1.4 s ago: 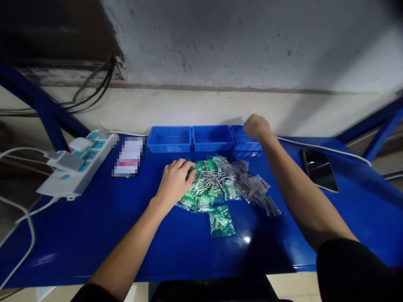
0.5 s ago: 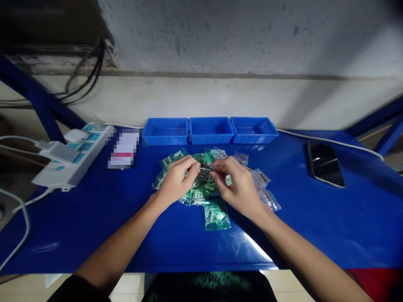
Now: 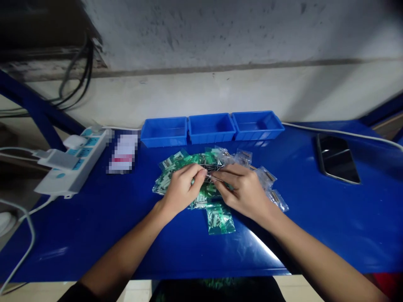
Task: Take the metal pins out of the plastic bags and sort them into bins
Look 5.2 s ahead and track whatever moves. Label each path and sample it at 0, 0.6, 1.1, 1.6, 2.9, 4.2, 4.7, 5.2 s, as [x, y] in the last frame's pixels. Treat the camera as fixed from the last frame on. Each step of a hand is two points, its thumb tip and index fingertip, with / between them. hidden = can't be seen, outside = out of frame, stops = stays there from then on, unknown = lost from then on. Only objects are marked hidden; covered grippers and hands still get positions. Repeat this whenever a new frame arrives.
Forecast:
left hand: [204, 171]/[204, 179] [211, 197]/[209, 195] [205, 174]/[201, 187] [203, 177]/[205, 177] [197, 170]/[193, 181] [200, 175]/[202, 182] [203, 178]/[206, 178] [201, 176]/[203, 180]
right hand: [217, 180]/[209, 179] [222, 174]/[214, 171] [216, 182]/[211, 182] [219, 175]/[217, 178] [215, 179]/[212, 174] [221, 177]/[218, 177] [221, 174]/[221, 176] [217, 182]/[215, 176]

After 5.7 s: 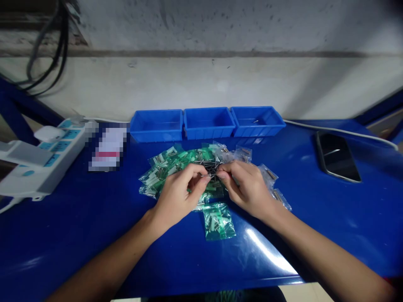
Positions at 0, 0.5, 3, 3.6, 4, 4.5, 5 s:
left hand: [206, 179]/[206, 178] [198, 173]/[196, 189] [201, 177]/[202, 181] [203, 176]/[205, 174] [204, 178]/[208, 177] [203, 175]/[204, 181] [202, 175]/[203, 176]

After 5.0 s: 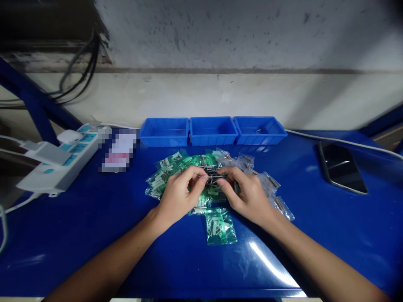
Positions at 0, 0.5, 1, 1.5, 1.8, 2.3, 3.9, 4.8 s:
left hand: [205, 179]/[206, 180] [205, 179]/[206, 174] [203, 177]/[205, 177] [204, 180]/[207, 174] [201, 181]/[206, 178] [202, 183]/[207, 179] [203, 179]/[203, 189] [200, 179]/[205, 180]

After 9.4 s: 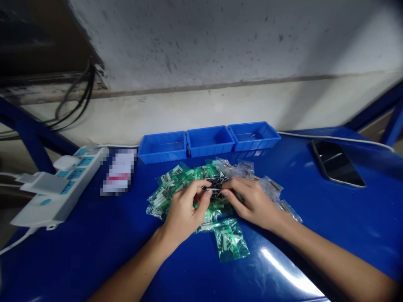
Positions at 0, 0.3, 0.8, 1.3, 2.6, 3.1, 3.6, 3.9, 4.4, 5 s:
left hand: [209, 194]/[211, 188] [210, 194]/[211, 194] [210, 194]/[212, 195] [209, 194]/[213, 192] [212, 195]/[211, 193] [209, 192]/[207, 197] [207, 191]/[206, 195] [212, 194]/[211, 194] [208, 189]/[209, 189] [209, 191]/[211, 187]
right hand: [224, 192]/[223, 195] [224, 192]/[225, 198] [223, 193]/[219, 194] [224, 193]/[221, 196] [225, 189]/[223, 193] [223, 192]/[219, 188] [223, 192]/[219, 192] stops

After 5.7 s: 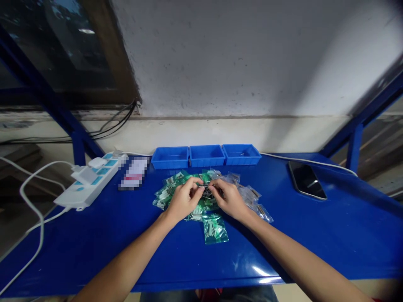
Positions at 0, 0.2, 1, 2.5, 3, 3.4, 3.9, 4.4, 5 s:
left hand: [202, 188]/[203, 186] [202, 187]/[202, 190] [201, 186]/[200, 192] [196, 183]/[196, 187] stops
right hand: [211, 188]/[209, 190] [211, 188]/[209, 190] [211, 187]/[213, 191] [221, 183]/[217, 177] [208, 186]/[207, 188] [208, 185]/[207, 188] [209, 184]/[207, 186] [210, 185]/[208, 185] [209, 185]/[208, 183]

